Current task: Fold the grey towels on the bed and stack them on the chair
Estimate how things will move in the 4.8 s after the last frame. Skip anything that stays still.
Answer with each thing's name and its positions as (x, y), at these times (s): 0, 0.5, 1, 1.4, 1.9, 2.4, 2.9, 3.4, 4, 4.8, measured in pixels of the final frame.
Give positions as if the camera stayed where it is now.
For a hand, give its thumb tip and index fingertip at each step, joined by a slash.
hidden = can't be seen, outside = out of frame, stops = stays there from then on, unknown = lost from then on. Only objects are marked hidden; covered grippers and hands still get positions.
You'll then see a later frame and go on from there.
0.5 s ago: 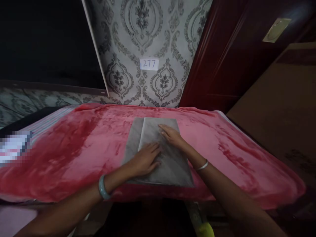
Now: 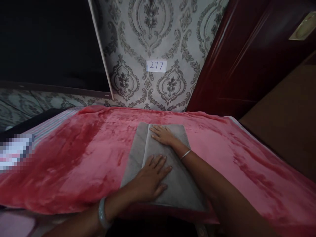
left hand: (164, 188)/(173, 168) (161, 207)/(172, 187) (160, 134)/(161, 128) (160, 134)/(159, 127) (165, 134)/(166, 127) (182, 140)/(186, 133) (179, 134)/(182, 130) (163, 133)/(165, 126) (145, 151)/(157, 146) (136, 195)/(148, 181)
right hand: (152, 136)/(150, 129) (151, 135)/(150, 128) (149, 164)/(147, 149) (147, 185)/(141, 165) (164, 196)/(154, 172) (166, 189)/(159, 167) (164, 196)/(154, 172) (145, 210)/(134, 182) (203, 189)/(199, 171) (199, 188)/(189, 176)

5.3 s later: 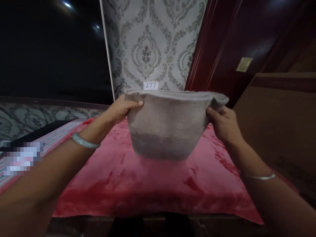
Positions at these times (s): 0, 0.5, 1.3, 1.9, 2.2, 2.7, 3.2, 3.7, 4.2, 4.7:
folded grey towel: (168, 124) (157, 155) (157, 155) (157, 155) (157, 155) (157, 155) (157, 155) (158, 155) (157, 156) (157, 153)
left hand: (144, 104)/(144, 99) (143, 122)/(141, 118) (156, 140)/(158, 136) (164, 184)/(167, 173) (158, 202)/(161, 202) (151, 187)/(150, 189) (134, 181)/(132, 180) (134, 168)/(134, 165) (132, 169)/(134, 160) (137, 149)/(138, 149)
right hand: (204, 108)/(201, 109) (174, 125)/(174, 125) (162, 194)/(155, 173) (180, 170)/(181, 158) (184, 169)/(183, 164) (184, 172)/(184, 168) (189, 175)/(188, 164) (169, 185)/(163, 169) (170, 182)/(159, 170) (170, 183)/(160, 167)

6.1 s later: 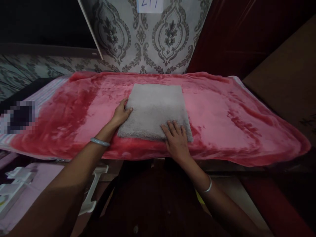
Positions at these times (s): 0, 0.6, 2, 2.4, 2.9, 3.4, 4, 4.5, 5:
folded grey towel: (156, 111) (156, 111) (157, 111) (157, 110) (151, 115) (126, 140) (120, 136) (149, 116) (150, 116)
left hand: (131, 109)/(129, 100) (152, 141)/(158, 132) (152, 150)/(157, 147) (146, 125)/(148, 122) (133, 129)/(126, 119) (92, 147)/(91, 141) (79, 118)/(76, 115) (123, 98)/(122, 100) (121, 100)/(116, 95)
right hand: (168, 139)/(160, 126) (188, 133)/(189, 123) (174, 130)/(174, 128) (173, 129)/(174, 126) (193, 121)/(186, 122) (165, 102)/(167, 107) (159, 97)/(158, 96) (177, 108)/(178, 109) unknown

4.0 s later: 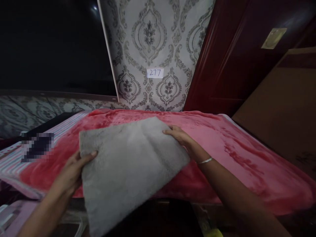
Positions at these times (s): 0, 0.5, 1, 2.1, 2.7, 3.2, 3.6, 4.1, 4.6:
folded grey towel: (131, 168) (155, 149) stops
left hand: (101, 149)/(96, 146) (133, 131)/(132, 132) (131, 133)/(127, 128) (141, 135)/(137, 130) (137, 132)/(138, 128) (138, 131)/(139, 128) (143, 140)/(143, 133) (144, 148)/(144, 139) (139, 157)/(138, 146)
right hand: (164, 132)/(163, 131) (180, 141)/(181, 142) unknown

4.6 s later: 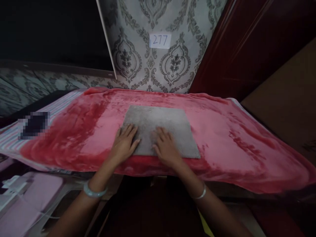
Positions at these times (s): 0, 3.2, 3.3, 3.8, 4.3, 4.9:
folded grey towel: (157, 130) (165, 135) stops
left hand: (138, 139)/(138, 127) (137, 122)/(136, 124) (136, 121)/(136, 125) (138, 123)/(138, 123) (137, 123)/(137, 123) (139, 125)/(137, 121)

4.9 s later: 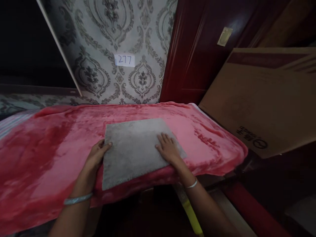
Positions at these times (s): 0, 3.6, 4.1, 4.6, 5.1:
folded grey towel: (140, 149) (140, 149) (140, 149) (135, 144) (133, 157)
left hand: (114, 144)/(112, 140) (105, 142)/(103, 143) unknown
right hand: (155, 146)/(157, 136) (109, 142)/(107, 134) (151, 158)/(151, 145) (161, 167)/(156, 168) (153, 165)/(152, 159)

